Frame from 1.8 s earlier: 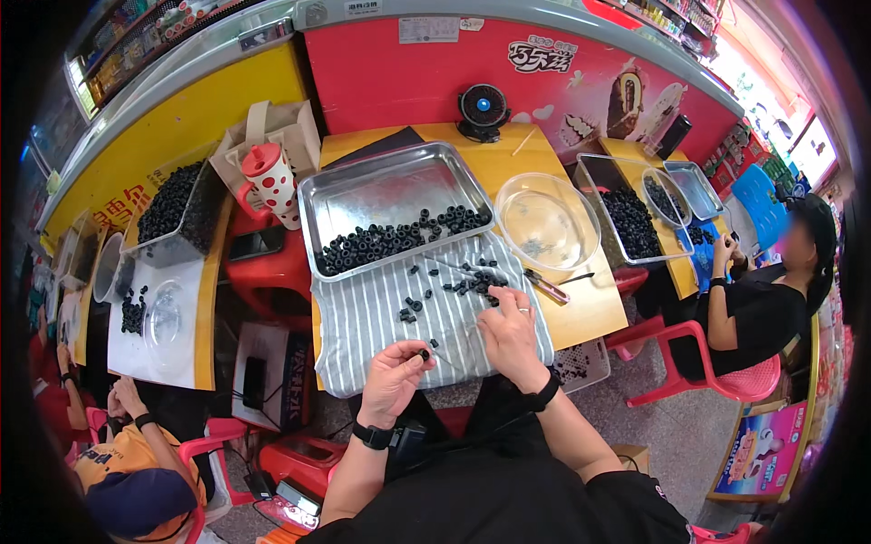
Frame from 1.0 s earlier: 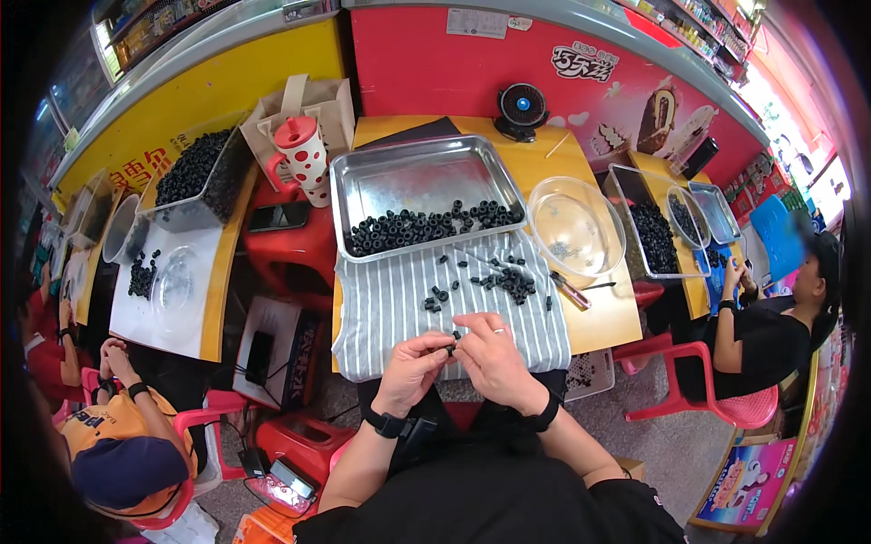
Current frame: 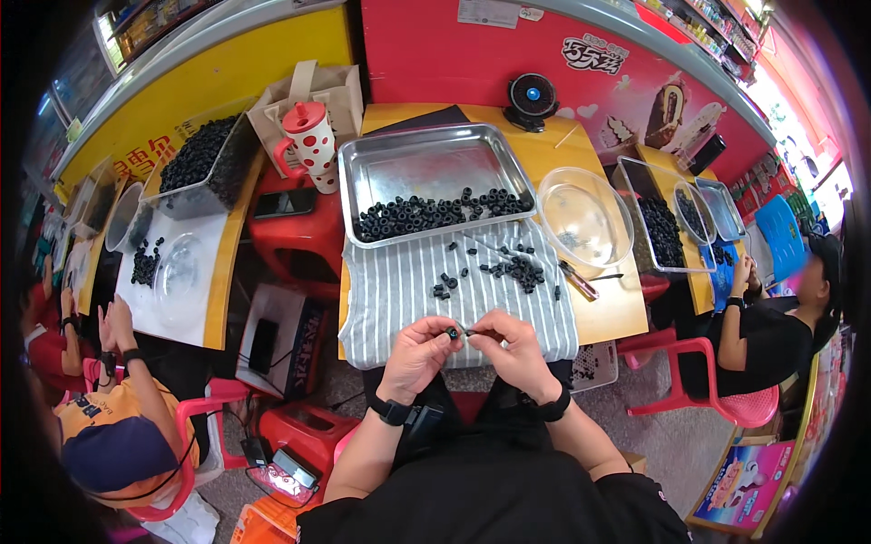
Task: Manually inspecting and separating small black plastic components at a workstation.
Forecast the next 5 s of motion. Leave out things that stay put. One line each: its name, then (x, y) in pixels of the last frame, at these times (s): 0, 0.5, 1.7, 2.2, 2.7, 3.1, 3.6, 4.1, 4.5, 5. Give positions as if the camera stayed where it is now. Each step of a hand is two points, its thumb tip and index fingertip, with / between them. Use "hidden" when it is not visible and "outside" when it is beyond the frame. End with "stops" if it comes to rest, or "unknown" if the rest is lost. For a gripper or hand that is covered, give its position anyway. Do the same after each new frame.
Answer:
right hand: (472, 339)/(473, 332) (465, 349)/(468, 343) (469, 348)/(475, 345) (467, 349)/(473, 346) (467, 348)/(473, 345) (465, 349)/(473, 346) (470, 347)/(483, 347) (469, 348)/(483, 348) (467, 349)/(479, 346) (468, 346)/(476, 343)

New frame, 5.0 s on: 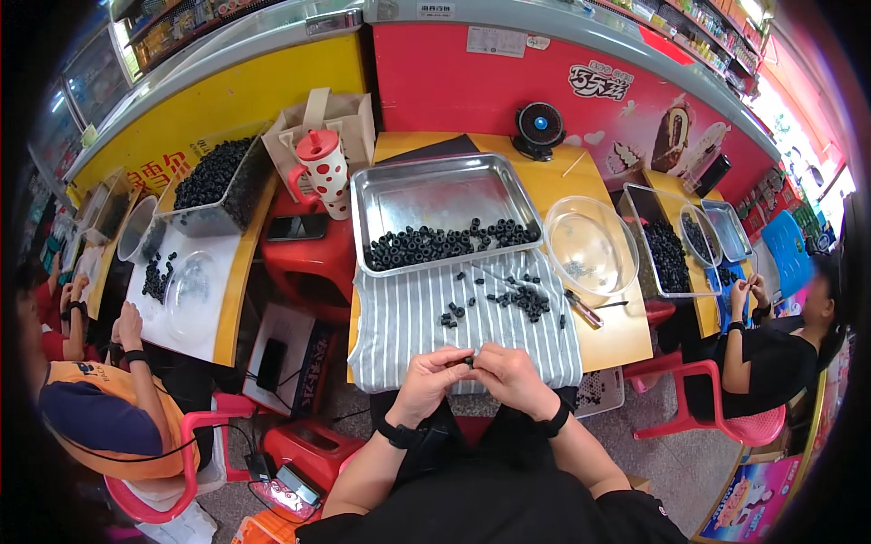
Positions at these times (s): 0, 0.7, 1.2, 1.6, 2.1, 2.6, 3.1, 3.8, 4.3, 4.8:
black plastic ring-shaped housing: (468, 360) (461, 364) (468, 340) (474, 319) (450, 325) (453, 353) (456, 362) (446, 356) (458, 367) (465, 378)
small black cylindrical insert: hidden hidden hidden (514, 333) (524, 342) (470, 354) (464, 362) (477, 350) (486, 342) (486, 342)
thin metal pin tool: hidden hidden hidden (524, 340) (504, 349) (482, 359) (474, 366) hidden hidden hidden
left hand: (464, 370)/(472, 353) (460, 369)/(473, 356) (459, 337)/(474, 332) (481, 324)/(484, 308) (451, 333)/(453, 313) (444, 356)/(451, 341) (444, 363)/(452, 352) (437, 359)/(445, 347) (450, 368)/(458, 357) (457, 381)/(467, 370)
right hand: (473, 373)/(482, 371) (468, 374)/(483, 369) (473, 347)/(472, 339) (513, 339)/(517, 337) (523, 348)/(528, 350) (478, 362)/(476, 353) (474, 365)/(473, 358) (470, 349)/(467, 345) (468, 373)/(469, 370) (472, 386)/(474, 383)

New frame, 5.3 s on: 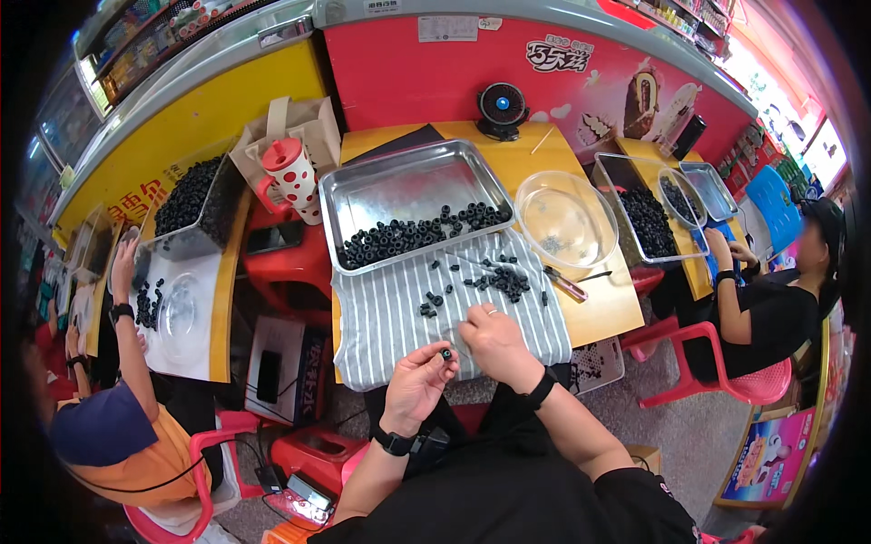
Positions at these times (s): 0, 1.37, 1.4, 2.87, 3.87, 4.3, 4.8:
black plastic ring-shaped housing: (446, 354) (469, 356) (468, 356) (468, 370) hidden hidden (461, 364)
left hand: (436, 356)/(446, 343) (458, 358)/(467, 346) (458, 359)/(467, 347) (463, 372)/(470, 361) (457, 362)/(473, 353) stops
right hand: (471, 336)/(469, 333) (480, 361)/(480, 356) (479, 362)/(479, 357) (476, 377)/(478, 373) (466, 369)/(475, 366) (457, 379)/(477, 373) (460, 378)/(471, 371)

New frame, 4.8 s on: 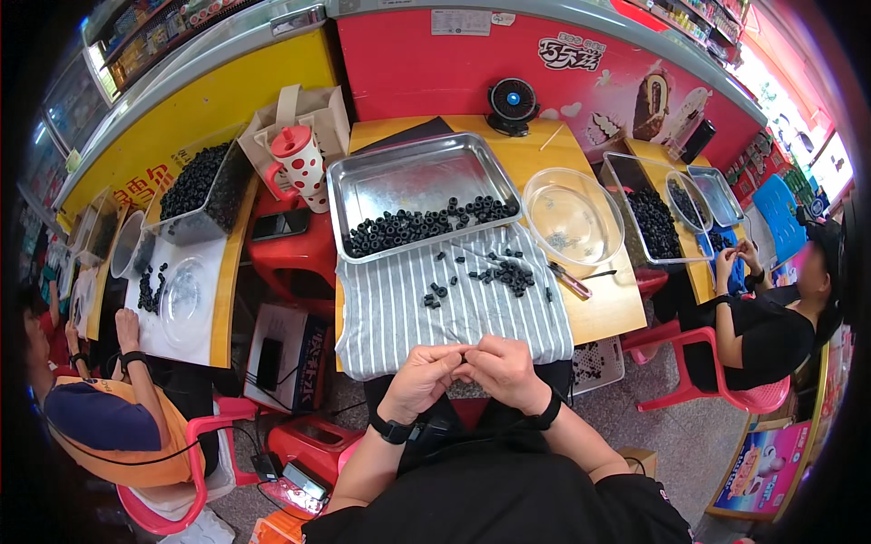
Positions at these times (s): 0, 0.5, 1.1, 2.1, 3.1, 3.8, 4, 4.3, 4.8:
black plastic ring-shaped housing: (463, 356) (450, 350) (445, 343) (451, 347) (469, 351) (472, 359) (471, 361) (473, 369) (477, 361)
thin metal pin tool: hidden (468, 360) (464, 348) (472, 358) (490, 358) (493, 365) stops
left hand: (453, 355)/(472, 346) (436, 343)/(459, 342) (434, 334)/(452, 335) (441, 339)/(459, 336) (453, 346)/(459, 348) (456, 354)/(464, 339) (455, 356)/(468, 339) (460, 357)/(476, 338) (463, 351)/(474, 336)
right hand: (461, 371)/(472, 364) (464, 367)/(475, 353) (469, 359)/(475, 355) (460, 359)/(459, 342) (470, 359)/(468, 349) (473, 367)/(471, 355) stops

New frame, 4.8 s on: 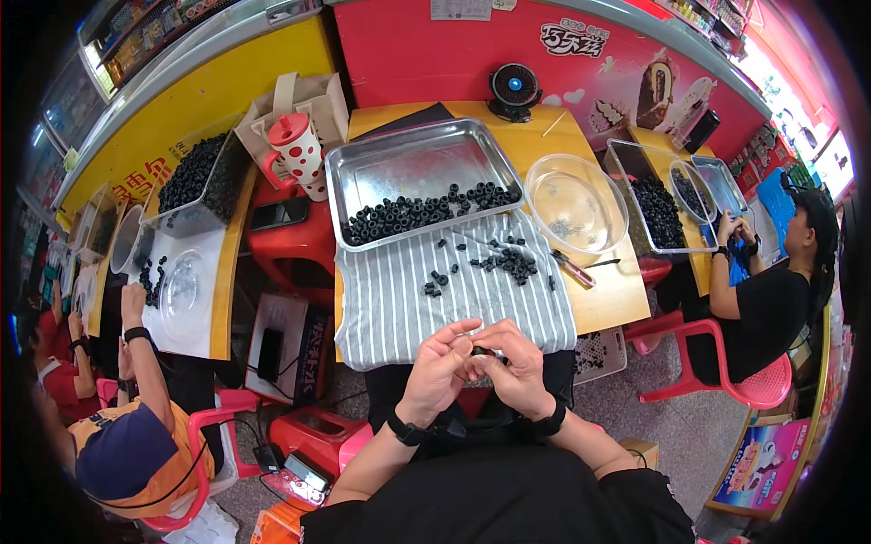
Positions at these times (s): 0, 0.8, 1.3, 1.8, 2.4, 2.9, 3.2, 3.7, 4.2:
thin metal pin tool: (498, 358) (455, 328) stops
left hand: (465, 341)/(476, 325) (479, 352)/(488, 334) (468, 342)/(468, 319) (516, 349)/(520, 336) (502, 357)/(506, 342) (476, 332)/(478, 311) (522, 361)/(520, 336) (525, 348)/(509, 346) (509, 339)/(512, 344)
right hand: (479, 357)/(477, 347) (486, 337)/(487, 336) (479, 341)/(481, 337) (516, 341)/(519, 324) (491, 338)/(495, 327) (476, 355)/(473, 345) (469, 358)/(466, 344) (497, 341)/(515, 340) (514, 330)/(529, 337)

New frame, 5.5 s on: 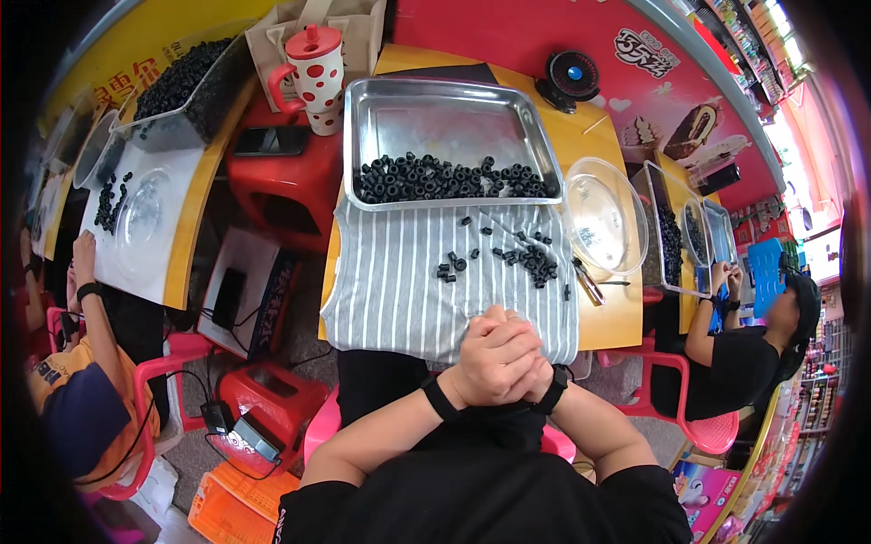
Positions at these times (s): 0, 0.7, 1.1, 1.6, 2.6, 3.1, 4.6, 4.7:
black plastic ring-shaped housing: hidden hidden (502, 310) (504, 319) (497, 319) (493, 318) (462, 304) (473, 309)
left hand: (536, 362)/(526, 357) (531, 366)/(539, 353) (480, 315)/(483, 297) (503, 327)/(507, 315) (492, 322)/(501, 308) (493, 328)/(501, 312) (465, 311)/(470, 297) (464, 316)/(469, 301)
right hand: (529, 326)/(541, 330) (495, 321)/(509, 318) (508, 305)/(503, 311) (519, 314)/(508, 312) (506, 320)/(498, 314) (509, 313)/(498, 302) (669, 356)/(674, 345) (736, 435)/(743, 433)

